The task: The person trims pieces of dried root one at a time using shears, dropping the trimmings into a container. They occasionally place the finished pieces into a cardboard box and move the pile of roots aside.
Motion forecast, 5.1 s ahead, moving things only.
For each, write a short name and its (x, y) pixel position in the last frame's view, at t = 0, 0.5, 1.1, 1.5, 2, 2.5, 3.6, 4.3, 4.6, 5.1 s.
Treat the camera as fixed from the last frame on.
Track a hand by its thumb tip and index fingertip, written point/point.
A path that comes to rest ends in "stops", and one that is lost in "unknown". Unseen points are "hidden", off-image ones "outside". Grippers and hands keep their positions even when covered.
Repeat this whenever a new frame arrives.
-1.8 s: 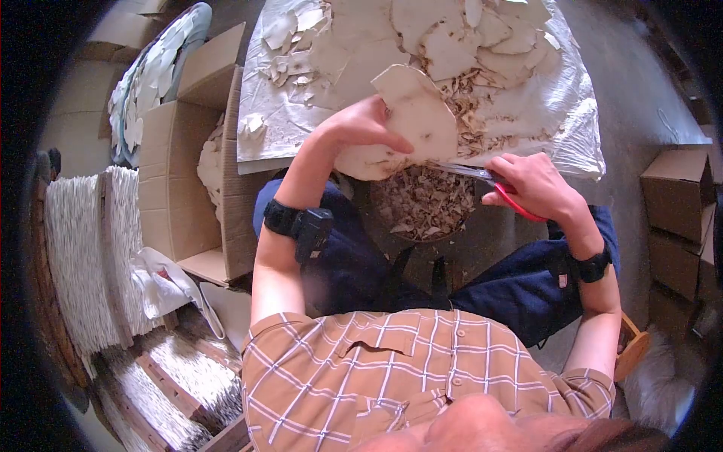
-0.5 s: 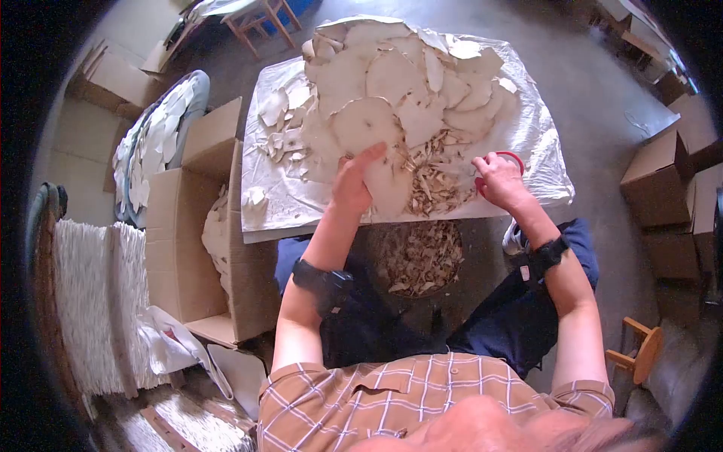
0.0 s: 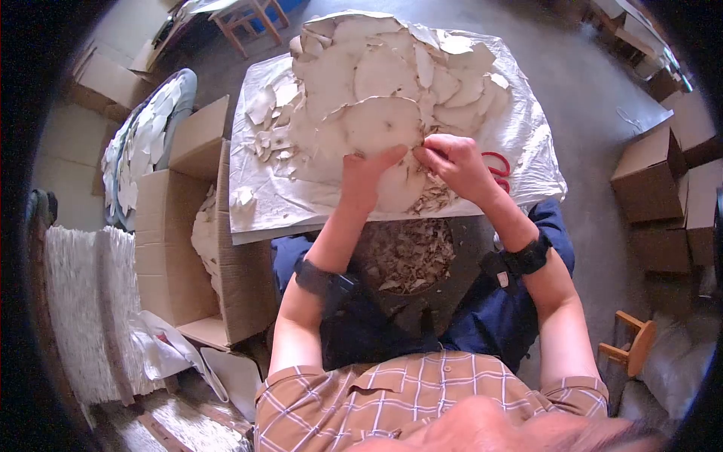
red-handled shears: (486, 169) (486, 169) (486, 169) (486, 169) (486, 169) (463, 173) (485, 179) stops
large lobed dried root slice: (382, 141) (383, 141) (382, 149) (371, 147) (326, 144) (314, 150) (378, 158) (376, 153) (374, 150) (340, 152)
left hand: (401, 149)/(393, 134) (406, 152)/(400, 144) (408, 161)/(400, 147) (399, 158)/(388, 146) (334, 140)/(329, 129) (318, 149)/(312, 139) (386, 177)/(393, 163) (404, 188)/(400, 164) (397, 188)/(398, 153) (378, 165)/(371, 146)
right hand: (421, 153)/(423, 156) (427, 152)/(434, 158) (422, 157)/(433, 154) (412, 184)/(422, 182) (455, 203)/(456, 197) (480, 174)/(484, 161) (437, 165)/(421, 169) (419, 178)/(417, 180) (427, 167)/(420, 176) (432, 155)/(424, 179)

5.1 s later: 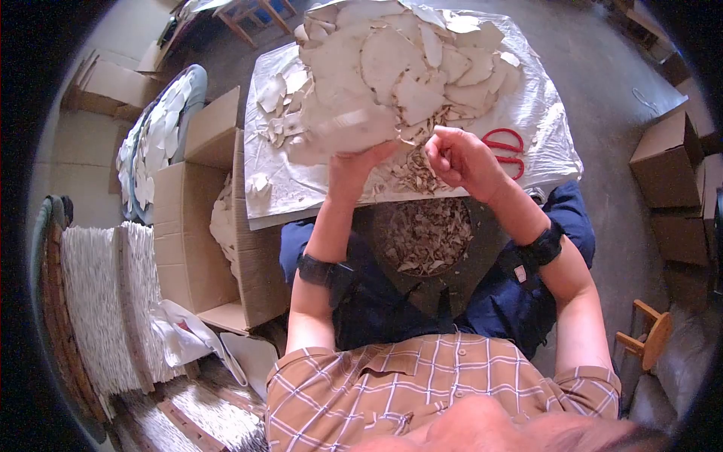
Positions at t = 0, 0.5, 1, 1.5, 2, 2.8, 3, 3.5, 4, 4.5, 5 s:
red-handled shears: (489, 150) (489, 150) (489, 150) (489, 150) (489, 150) (489, 150) (489, 150) (482, 147) (467, 188) (446, 208) (449, 209)
large lobed dried root slice: (348, 133) (400, 139) (405, 126) (385, 111) (371, 125) (376, 125) (379, 124) (334, 121) (331, 121) (360, 137) (374, 148)
left hand: (386, 144)/(379, 125) (327, 123)/(331, 107) (352, 130)/(370, 124) (384, 133)/(366, 125) (403, 141)/(397, 127) (397, 139)/(401, 130) (391, 136)/(409, 134) (355, 128)/(349, 119) (345, 133)/(344, 122) (369, 159)/(376, 144) (381, 175)/(386, 156)
right hand: (440, 132)/(433, 156) (439, 138)/(434, 146) (443, 127)/(435, 130) (423, 150)/(422, 148) (421, 145)/(421, 145) (419, 155)/(415, 158) (418, 155)/(413, 160) (482, 160)/(475, 146) (467, 195)/(465, 170) (456, 227)/(447, 205) (458, 229)/(454, 210)

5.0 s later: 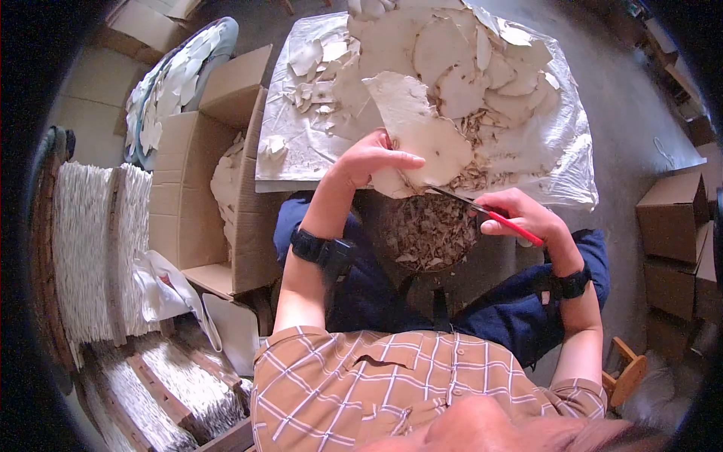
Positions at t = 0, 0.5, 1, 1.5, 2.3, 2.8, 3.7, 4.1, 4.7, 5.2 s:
red-handled shears: (483, 210) (482, 215) (477, 199) (481, 192) (478, 198) (492, 182) (509, 171) stops
large lobed dried root slice: (416, 133) (427, 143) (403, 119) (398, 105) (408, 100) (366, 87) (427, 101) (415, 104) (276, 119) (226, 181)
left hand: (419, 162)/(425, 144) (430, 173)/(438, 154) (417, 149)/(421, 132) (417, 124)/(418, 112) (431, 121)/(431, 107) (381, 93)/(377, 85) (439, 114)/(447, 112) (428, 117)/(433, 108) (286, 113)/(286, 104) (353, 101)/(348, 90)
right hand: (483, 232)/(479, 212) (478, 235)/(482, 215) (473, 214)/(479, 191) (472, 207)/(483, 186) (461, 210)/(473, 196) (486, 197)/(489, 181) (469, 140)/(463, 143) (445, 151)/(439, 152) (453, 239)/(451, 236) (452, 222)/(449, 218)

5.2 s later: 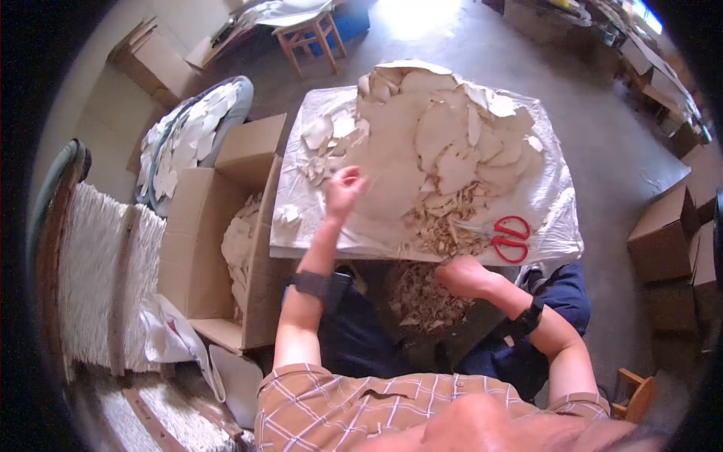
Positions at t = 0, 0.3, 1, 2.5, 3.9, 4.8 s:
oblong dried root slice: (378, 215) (378, 215) (379, 192) (448, 173) (260, 236) (260, 236)
small rounded dried root slice: hidden hidden hidden hidden (384, 184) (418, 168)
left hand: (363, 179)/(358, 168) (403, 185)/(398, 165) (356, 169)/(350, 174) (427, 190)/(405, 153) (335, 176)/(335, 169) (432, 170)/(431, 168)
right hand: (450, 285)/(448, 281) (460, 268)/(458, 263) (455, 245)/(460, 243) (484, 195)/(489, 178) (451, 229)/(446, 229) (475, 220)/(469, 219)

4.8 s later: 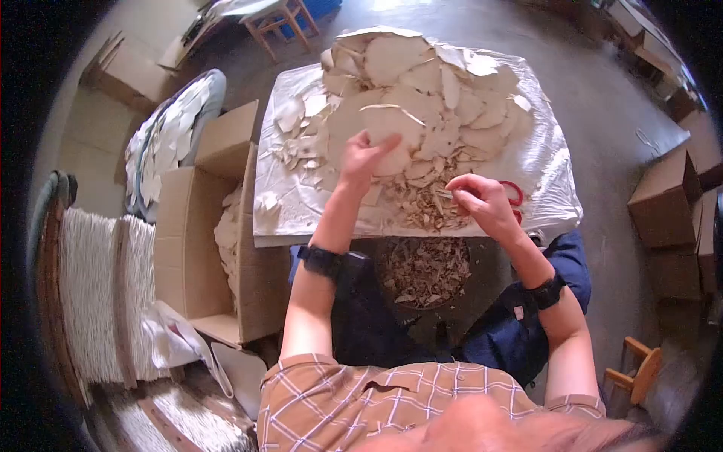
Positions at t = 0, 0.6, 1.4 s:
red-handled shears: (503, 199) (483, 201) (505, 198)
left hand: (402, 139)/(402, 137) (394, 147)/(392, 137) (386, 142)/(381, 135)
right hand: (456, 191)/(449, 190) (491, 200)/(494, 191) (497, 210)/(500, 194)

